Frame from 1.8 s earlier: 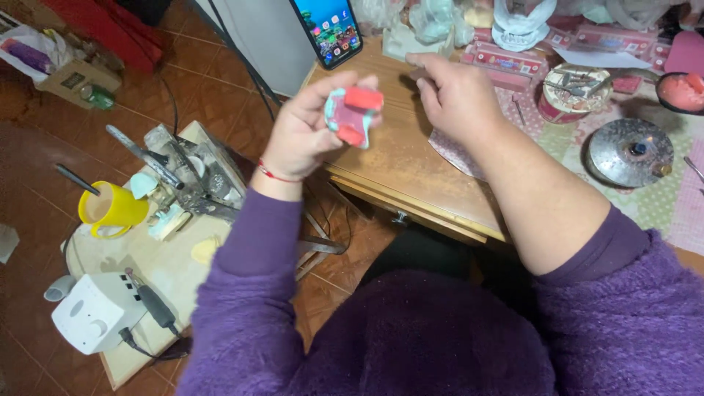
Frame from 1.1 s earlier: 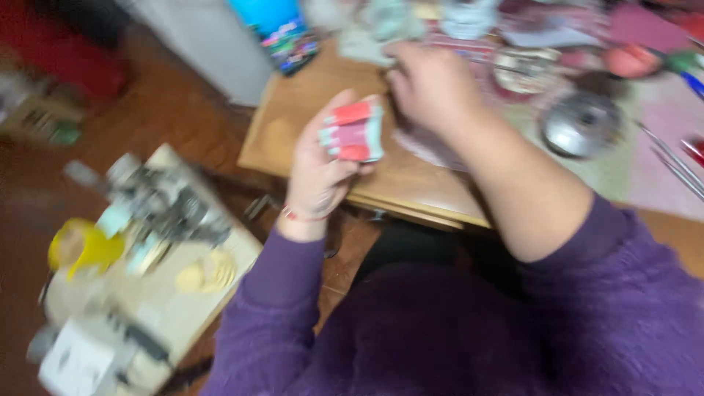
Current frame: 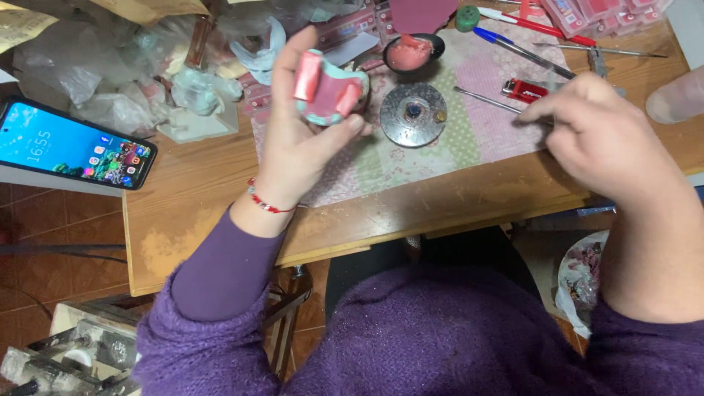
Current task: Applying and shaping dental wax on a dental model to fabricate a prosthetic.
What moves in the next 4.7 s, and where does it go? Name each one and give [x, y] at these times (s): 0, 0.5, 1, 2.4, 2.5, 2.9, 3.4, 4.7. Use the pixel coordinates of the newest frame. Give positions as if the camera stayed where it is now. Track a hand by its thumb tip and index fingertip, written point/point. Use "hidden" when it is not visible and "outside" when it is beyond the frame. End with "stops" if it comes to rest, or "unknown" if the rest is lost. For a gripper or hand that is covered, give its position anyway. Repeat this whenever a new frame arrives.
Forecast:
teal dental model with red wax rims: [328, 90] [361, 112] [374, 121] [363, 122] [364, 122] [364, 121] [361, 118] [356, 117]
metal wax spatula: [514, 118] [521, 111] [498, 111] [494, 117] stops
left hand: [355, 127]/[308, 34] [386, 145]/[348, 69] [397, 149]/[363, 88] [376, 150]/[364, 86] [375, 152]/[364, 84] [374, 150]/[361, 71] [371, 157]/[358, 75] [376, 152]/[350, 76]
right hand: [556, 132]/[528, 117] [491, 103]/[475, 89] [513, 114]/[495, 110] [491, 112]/[471, 100] stops

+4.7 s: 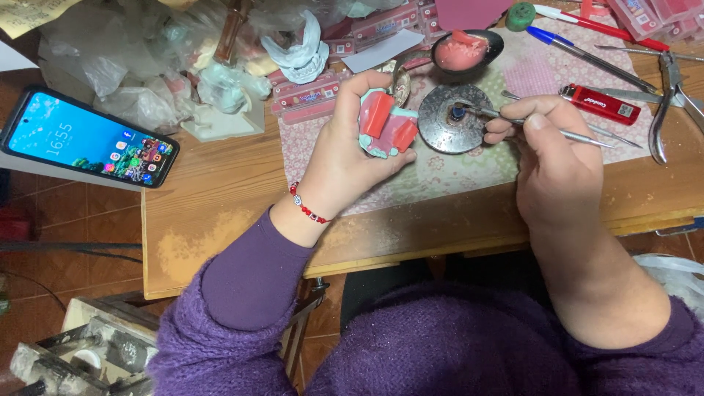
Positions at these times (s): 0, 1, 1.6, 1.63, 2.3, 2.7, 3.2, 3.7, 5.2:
metal wax spatula: [535, 124] [533, 125] [533, 126] [533, 126] [535, 127] [535, 126] [531, 124] [529, 121] [522, 118]
right hand: [535, 122]/[512, 110] [536, 121]/[509, 109] [537, 122]/[512, 109] [537, 122]/[512, 109] [539, 122]/[514, 109] [539, 121]/[513, 109] [528, 120]/[505, 109] [519, 112]/[498, 108] [525, 110]/[502, 102]

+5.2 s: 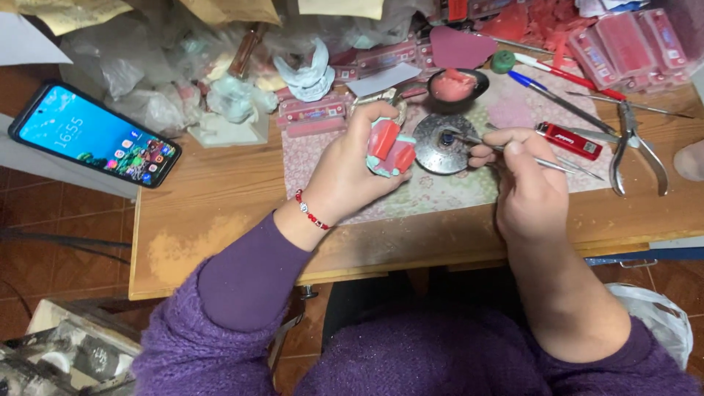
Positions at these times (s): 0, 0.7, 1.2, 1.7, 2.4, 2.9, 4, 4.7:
teal dental model with red wax rims: [389, 147] [396, 159] [396, 157] [397, 158] [396, 158] [398, 158] [397, 160] [391, 149]
metal wax spatula: [508, 152] [467, 199] [468, 190] [471, 189] [473, 192] [471, 202] [471, 189] [508, 160]
left hand: [409, 178]/[394, 110] [405, 175]/[397, 123] [410, 180]/[399, 123] [409, 181]/[399, 123] [409, 173]/[399, 124] [408, 180]/[402, 124] [410, 174]/[402, 127] [405, 184]/[393, 113]
right hand: [511, 145]/[491, 137] [463, 202]/[444, 190] [464, 197]/[445, 182] [464, 196]/[446, 182] [464, 198]/[444, 187] [464, 205]/[444, 193] [464, 195]/[444, 185] [507, 155]/[486, 147]

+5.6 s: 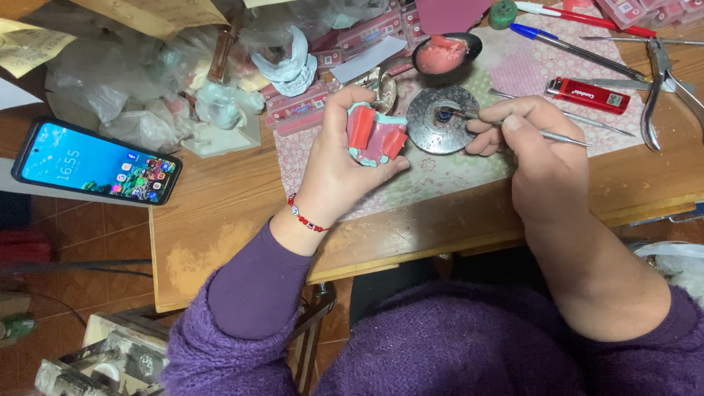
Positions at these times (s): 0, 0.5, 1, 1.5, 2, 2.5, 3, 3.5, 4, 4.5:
teal dental model with red wax rims: [376, 135] [377, 134] [382, 141] [381, 139] [385, 142] stops
metal wax spatula: [515, 128] [515, 127] [514, 127] [513, 126] [514, 133] [476, 163] stops
left hand: [401, 168]/[370, 95] [401, 168]/[369, 95] [404, 171]/[374, 102] [401, 168]/[371, 99] [399, 167]/[376, 102] [400, 157]/[380, 111] stops
right hand: [511, 123]/[486, 116] [516, 123]/[487, 114] [517, 122]/[487, 112] [519, 121]/[488, 110] [514, 131]/[484, 122] [477, 166]/[451, 157] [479, 163]/[453, 154] [476, 171]/[449, 164] stops

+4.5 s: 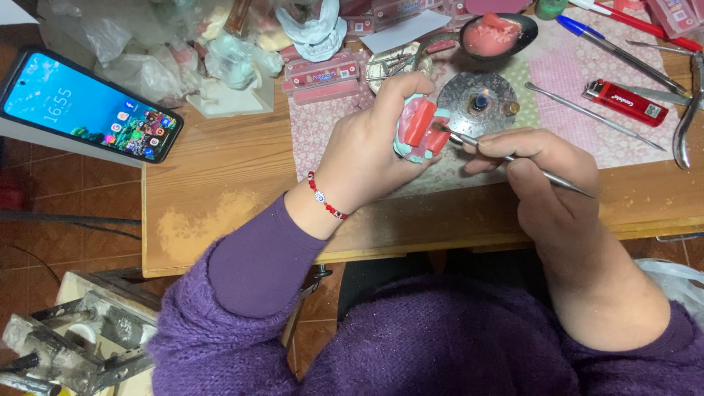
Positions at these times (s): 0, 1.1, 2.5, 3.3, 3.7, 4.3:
metal wax spatula: [514, 161] [519, 165] [497, 171] [507, 161] [503, 175] [510, 170]
right hand: [515, 165]/[490, 152] [511, 172]/[488, 162] [495, 172]/[475, 157] [496, 169]/[478, 154] [503, 173]/[481, 160] [505, 179]/[483, 166]

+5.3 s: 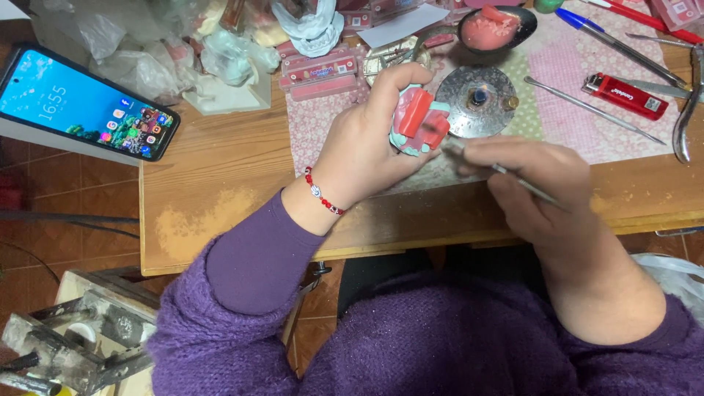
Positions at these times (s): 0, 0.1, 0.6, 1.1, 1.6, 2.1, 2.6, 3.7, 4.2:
teal dental model with red wax rims: [419, 120] [420, 119] [419, 119] [415, 116] [414, 105] [409, 108] [409, 98] [394, 89] [387, 89]
metal wax spatula: [496, 167] [498, 160] [504, 169] [594, 78] [571, 79] [602, 106] [575, 114] [568, 123] [564, 123]
left hand: [431, 142]/[420, 75] [430, 142]/[420, 76] [427, 146]/[420, 75] [428, 148]/[415, 68] [429, 147]/[419, 53] [428, 153]/[411, 59] [407, 144]/[411, 45] [421, 144]/[399, 39] [421, 139]/[391, 51]
right hand: [489, 174]/[472, 155] [495, 168]/[477, 149] [496, 172]/[479, 154] [594, 80]/[586, 56] [567, 81]/[552, 60] [619, 103]/[596, 88] [577, 108]/[554, 97] [578, 113]/[552, 105] [574, 115]/[548, 110]

